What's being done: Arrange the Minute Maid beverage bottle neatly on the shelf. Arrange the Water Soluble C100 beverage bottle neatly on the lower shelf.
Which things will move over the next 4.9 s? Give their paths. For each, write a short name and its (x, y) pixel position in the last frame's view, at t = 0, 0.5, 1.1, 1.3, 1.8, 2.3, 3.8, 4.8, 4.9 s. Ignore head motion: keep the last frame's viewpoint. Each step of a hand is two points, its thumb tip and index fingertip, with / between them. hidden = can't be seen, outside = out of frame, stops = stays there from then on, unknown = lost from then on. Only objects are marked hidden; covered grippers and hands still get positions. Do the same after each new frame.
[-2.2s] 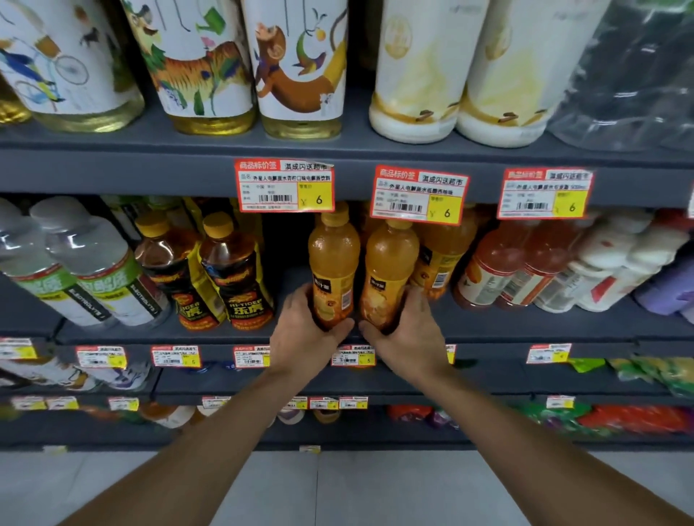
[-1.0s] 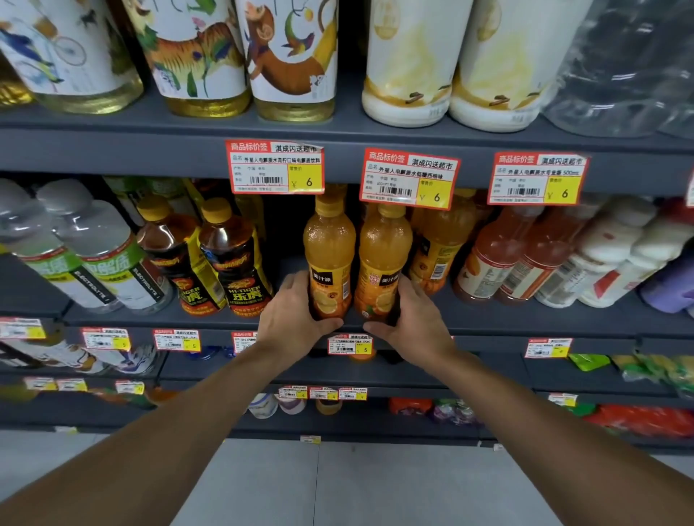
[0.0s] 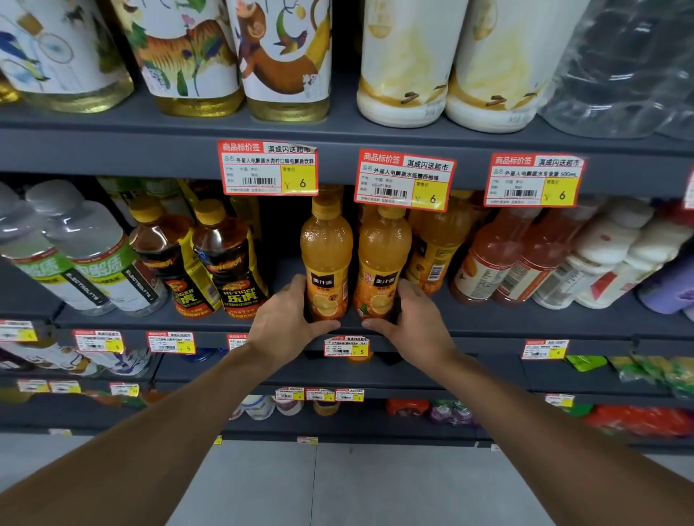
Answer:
Minute Maid orange juice bottle: (438, 246) (438, 246) (438, 246) (438, 246) (442, 249) (453, 266) (435, 266) stops
left hand: (339, 324)/(312, 284) (340, 319)/(312, 285) (448, 326)/(415, 291) (452, 303)/(408, 267) (449, 287)/(416, 269) (446, 324)/(426, 295) (411, 325)/(399, 346) (489, 294)/(465, 281) (489, 293)/(466, 280)
right hand: (364, 320)/(384, 284) (362, 322)/(384, 279) (464, 296)/(496, 291) (462, 290)/(502, 284) (465, 294)/(487, 308) (453, 307)/(451, 293) (449, 316)/(468, 299) (506, 283)/(525, 301) (508, 284)/(525, 301)

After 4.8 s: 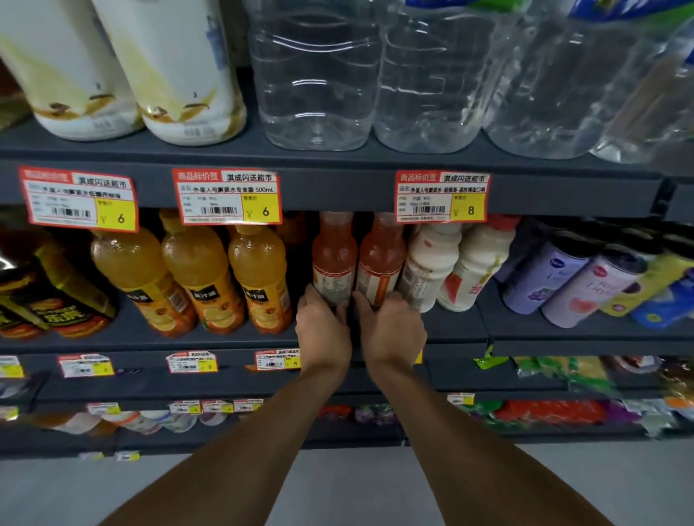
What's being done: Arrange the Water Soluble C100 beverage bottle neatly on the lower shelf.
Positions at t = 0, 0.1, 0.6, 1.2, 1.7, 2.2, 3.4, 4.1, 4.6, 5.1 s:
pink C100 bottle: (334, 260) (334, 261) (337, 261) (337, 274) (333, 278) (328, 277) stops
pink C100 bottle: (381, 261) (381, 262) (384, 268) (387, 275) (382, 279) (377, 276) stops
left hand: (340, 301)/(321, 288) (340, 300)/(321, 288) (350, 301)/(321, 281) (351, 327)/(324, 292) (344, 331)/(311, 303) (337, 331)/(310, 305) (334, 331)/(304, 305) (338, 325)/(304, 311) stops
right hand: (358, 290)/(383, 306) (359, 291)/(383, 306) (363, 301)/(391, 311) (364, 319)/(391, 311) (365, 327)/(389, 306) (366, 331)/(382, 312) (361, 334)/(380, 308) (355, 335)/(386, 309) (357, 338)/(378, 306) (354, 333)/(367, 316)

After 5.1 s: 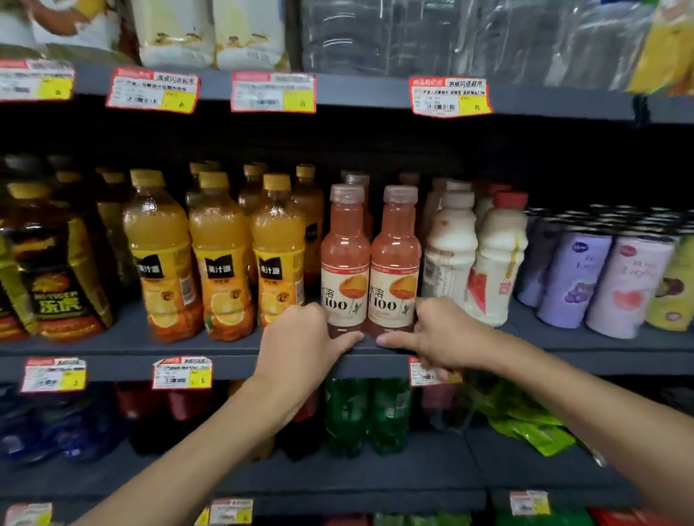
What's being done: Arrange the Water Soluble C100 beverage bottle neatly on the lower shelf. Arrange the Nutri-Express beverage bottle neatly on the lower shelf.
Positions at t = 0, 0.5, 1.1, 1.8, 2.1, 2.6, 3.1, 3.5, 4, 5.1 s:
Nutri-Express bottle with white cap: (450, 256) (450, 256) (450, 256) (450, 256) (450, 256) (450, 256) (448, 260) (443, 256) (457, 259) (462, 267)
Nutri-Express bottle with red cap: (498, 260) (498, 260) (498, 260) (498, 260) (498, 260) (498, 260) (494, 259) (496, 260) (508, 265) (515, 271)
left hand: (363, 327)/(323, 323) (366, 331)/(325, 319) (368, 335)/(324, 326) (368, 328)/(318, 320) (366, 329)/(316, 326) (419, 343)/(363, 361) (475, 304)/(447, 307) (467, 298)/(446, 303) (473, 304)/(451, 312) (492, 338)/(443, 303)
right hand: (377, 338)/(390, 328) (378, 338)/(394, 329) (375, 344)/(403, 335) (374, 342)/(401, 332) (375, 343)/(400, 335) (408, 321)/(428, 337) (475, 296)/(511, 286) (478, 296)/(503, 295) (501, 304)/(511, 292) (496, 335)/(511, 289)

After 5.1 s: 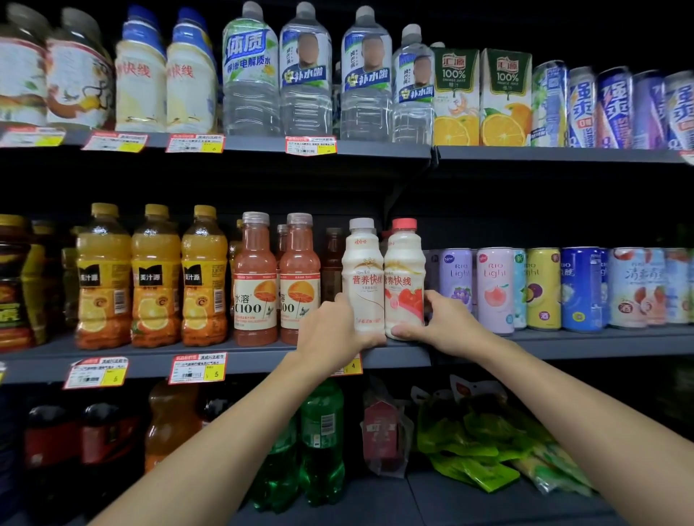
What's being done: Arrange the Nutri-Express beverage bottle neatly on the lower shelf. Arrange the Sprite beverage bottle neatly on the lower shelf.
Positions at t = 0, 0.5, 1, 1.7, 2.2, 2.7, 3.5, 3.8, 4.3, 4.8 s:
green Sprite bottle: (275, 461) (275, 461) (275, 461) (275, 461) (275, 461) (275, 461) (275, 461) (267, 431) (268, 429) (279, 438)
green Sprite bottle: (322, 439) (322, 439) (322, 439) (322, 439) (322, 439) (322, 439) (322, 439) (322, 423) (333, 428) (355, 433)
left hand: (385, 331)/(347, 308) (381, 337)/(346, 309) (377, 340)/(346, 310) (377, 338)/(351, 315) (379, 334)/(350, 317) (356, 331)/(345, 327) (285, 476)/(260, 455) (289, 484)/(244, 478) (301, 471)/(251, 474) (298, 493)/(266, 471)
right hand: (392, 332)/(409, 300) (394, 340)/(406, 299) (396, 337)/(412, 300) (396, 337)/(410, 303) (397, 335)/(412, 302) (417, 331)/(426, 321) (319, 469)/(348, 450) (302, 480)/(351, 454) (316, 484)/(358, 458) (344, 502)/(364, 467)

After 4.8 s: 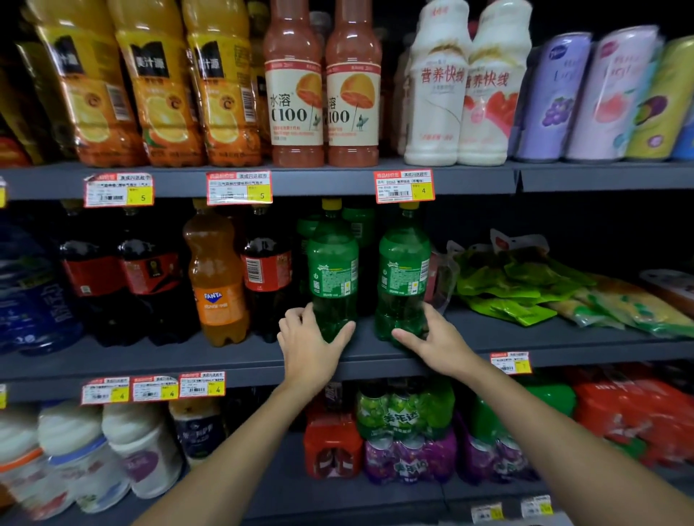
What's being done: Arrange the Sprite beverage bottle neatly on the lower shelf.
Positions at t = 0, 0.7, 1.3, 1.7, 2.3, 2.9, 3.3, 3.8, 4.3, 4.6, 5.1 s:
green Sprite bottle: (403, 273) (403, 271) (396, 273) (390, 272) (379, 272) stops
left hand: (349, 322)/(313, 306) (351, 336)/(312, 301) (351, 332)/(322, 301) (353, 338)/(315, 298) (341, 344)/(310, 297) (338, 347)/(305, 300) (337, 346)/(310, 304) (337, 347)/(310, 304) (332, 347)/(313, 307) (334, 347)/(312, 305) (307, 341)/(282, 306)
right hand: (392, 329)/(407, 304) (376, 324)/(420, 295) (378, 322)/(408, 291) (373, 333)/(396, 300) (361, 339)/(385, 298) (363, 349)/(383, 304) (362, 350)/(382, 303) (364, 346)/(382, 302) (364, 346)/(384, 301) (363, 347)/(383, 301) (356, 336)/(390, 315)

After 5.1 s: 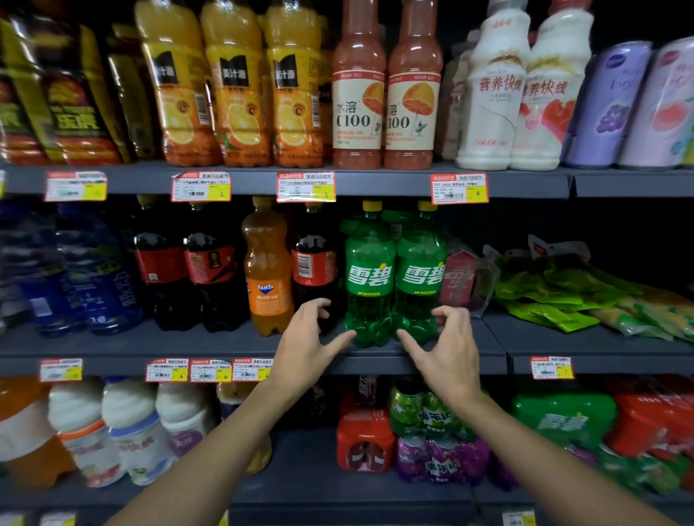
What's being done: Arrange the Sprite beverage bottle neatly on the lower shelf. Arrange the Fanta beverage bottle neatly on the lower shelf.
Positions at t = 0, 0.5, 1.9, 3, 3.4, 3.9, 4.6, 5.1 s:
left hand: (352, 334)/(328, 301) (276, 314)/(236, 291) (276, 320)/(240, 299) (274, 336)/(242, 310) (270, 345)/(250, 295) stops
right hand: (399, 332)/(433, 313) (298, 324)/(334, 300) (286, 319)/(341, 298) (293, 330)/(330, 322) (301, 338)/(336, 314) (300, 336)/(336, 314) (302, 340)/(338, 323) (303, 340)/(338, 329)

